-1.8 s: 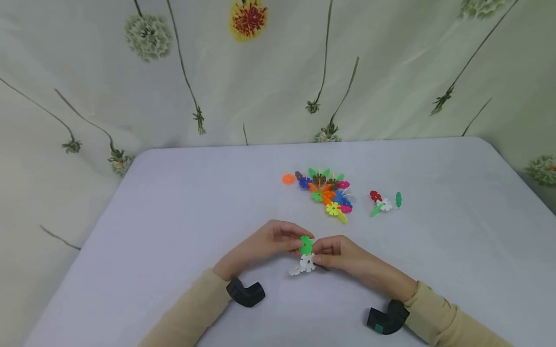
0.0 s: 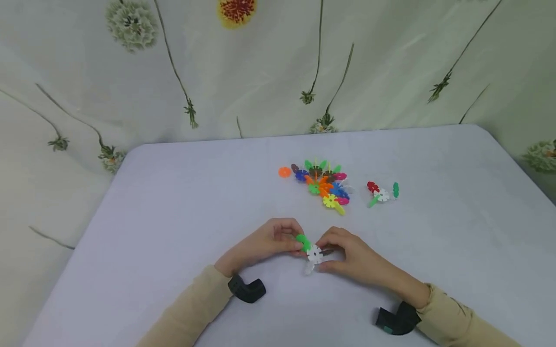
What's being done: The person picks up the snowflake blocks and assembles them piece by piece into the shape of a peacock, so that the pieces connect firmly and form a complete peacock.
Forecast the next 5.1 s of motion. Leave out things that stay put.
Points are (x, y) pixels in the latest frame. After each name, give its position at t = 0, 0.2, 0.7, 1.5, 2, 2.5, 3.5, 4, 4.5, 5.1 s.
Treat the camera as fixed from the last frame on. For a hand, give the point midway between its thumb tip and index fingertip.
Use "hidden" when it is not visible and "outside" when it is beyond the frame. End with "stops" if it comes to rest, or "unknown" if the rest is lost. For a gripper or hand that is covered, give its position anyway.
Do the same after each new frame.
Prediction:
white, green and brown snowflake block assembly: (313, 254) (315, 252) (316, 251) (317, 241) (316, 245) (319, 248) (310, 262) (316, 251) stops
orange snowflake disc: (285, 173) (285, 173) (285, 173) (285, 173) (285, 173) (285, 173) (285, 173) (285, 173) (285, 172) (290, 228)
left hand: (293, 244) (292, 245) (292, 247) (291, 237) (294, 242) (298, 244) (297, 244) (294, 222) (274, 172) (281, 228)
right hand: (305, 258) (307, 255) (309, 251) (312, 231) (310, 232) (312, 234) (303, 257) (306, 248) (306, 244) (309, 243)

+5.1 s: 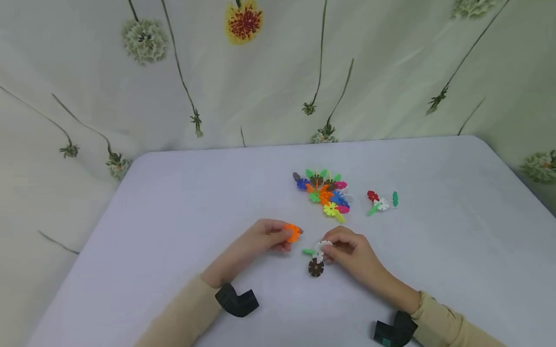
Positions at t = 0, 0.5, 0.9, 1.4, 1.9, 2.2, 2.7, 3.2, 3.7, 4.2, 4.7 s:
white, green and brown snowflake block assembly: (317, 258) (318, 259) (319, 264) (318, 260) (316, 262) (316, 264) (298, 275) (297, 279) (312, 257) (315, 239) (309, 241)
orange snowflake disc: (293, 233) (306, 249) (308, 256) (304, 250) (303, 256) (302, 260) (283, 288) (286, 289) (298, 253) (310, 221) (311, 222)
multicolored fan-shaped snowflake block assembly: (324, 192) (324, 192) (324, 192) (324, 192) (324, 192) (324, 193) (293, 190) (273, 185) (266, 190) (288, 206) (295, 211)
left hand: (284, 234) (296, 245) (299, 252) (291, 235) (303, 202) (302, 200) (282, 205) (264, 202) (254, 199) (279, 219) (284, 223)
right hand: (311, 248) (311, 250) (307, 256) (312, 249) (309, 255) (308, 257) (288, 270) (277, 287) (294, 254) (306, 226) (303, 228)

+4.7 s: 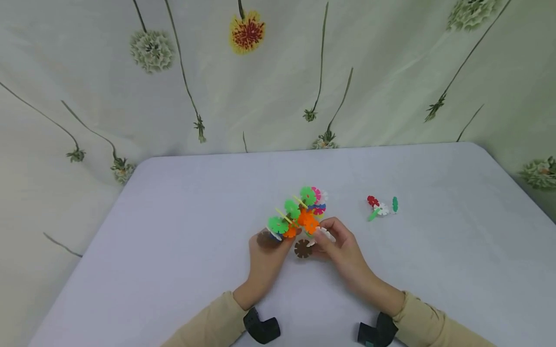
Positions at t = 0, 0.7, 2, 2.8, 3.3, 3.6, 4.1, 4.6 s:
white, green and brown snowflake block assembly: (309, 244) (308, 253) (320, 260) (321, 260) stops
orange snowflake disc: (311, 225) (310, 232) (317, 246) (318, 247) (314, 249) (312, 249) stops
multicolored fan-shaped snowflake block assembly: (295, 214) (296, 224) (305, 248) (305, 249) (300, 254) (298, 256) (294, 261) (293, 260)
red, white and green snowflake block assembly: (381, 207) (381, 207) (381, 207) (381, 207) (381, 207) (382, 208) (376, 201) (304, 193)
left hand: (285, 226) (285, 228) (284, 229) (285, 235) (284, 238) (283, 241) (284, 243) (278, 226)
right hand: (303, 231) (299, 237) (306, 245) (308, 249) (391, 195) (384, 211) (375, 206) (307, 197)

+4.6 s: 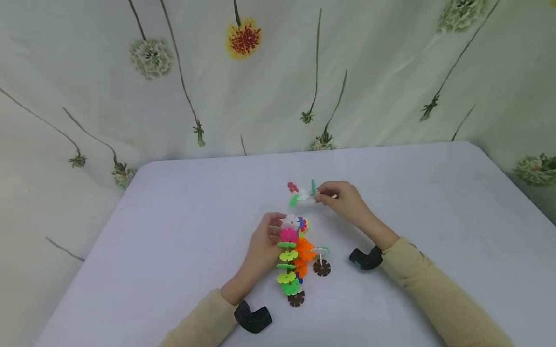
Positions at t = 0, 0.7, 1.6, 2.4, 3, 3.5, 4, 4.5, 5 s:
white, green and brown snowflake block assembly: (322, 262) (321, 271) (323, 267) (323, 267) (332, 266) (330, 259) (342, 264) (347, 258) (347, 259)
orange snowflake disc: (308, 251) (307, 258) (311, 258) (313, 256) (325, 250) (321, 249) (337, 246) hidden hidden
multicolored fan-shaped snowflake block assembly: (292, 259) (290, 264) (295, 264) (296, 263) (309, 260) (304, 259) (324, 255) (329, 255) (330, 254)
red, white and green snowflake block assembly: (301, 194) (272, 214) (262, 211) (263, 223) (276, 250) (281, 239) (289, 251) stops
left hand: (277, 226) (270, 213) (256, 210) (252, 219) (276, 238) (273, 240) (277, 246) (281, 249) (281, 250)
right hand: (305, 197) (280, 214) (297, 258) (294, 258) (304, 253) (300, 254) (320, 248) stops

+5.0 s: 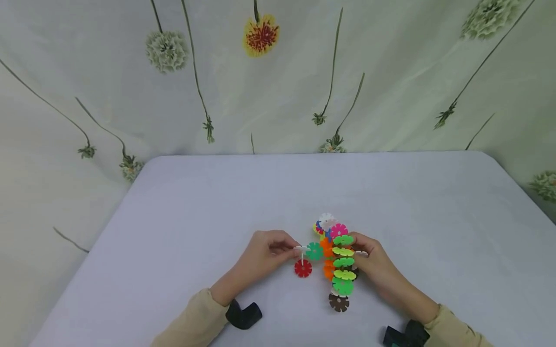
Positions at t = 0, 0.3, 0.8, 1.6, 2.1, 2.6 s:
multicolored fan-shaped snowflake block assembly: (340, 259) (339, 259) (337, 262) (306, 210) (321, 205) (322, 205)
red, white and green snowflake block assembly: (306, 257) (308, 259) (309, 261) (295, 231) (328, 232) (323, 231)
left hand: (290, 252) (294, 254) (296, 256) (280, 231) (285, 219) (287, 204)
right hand: (327, 250) (328, 251) (330, 257) (309, 245) (335, 219) (328, 242)

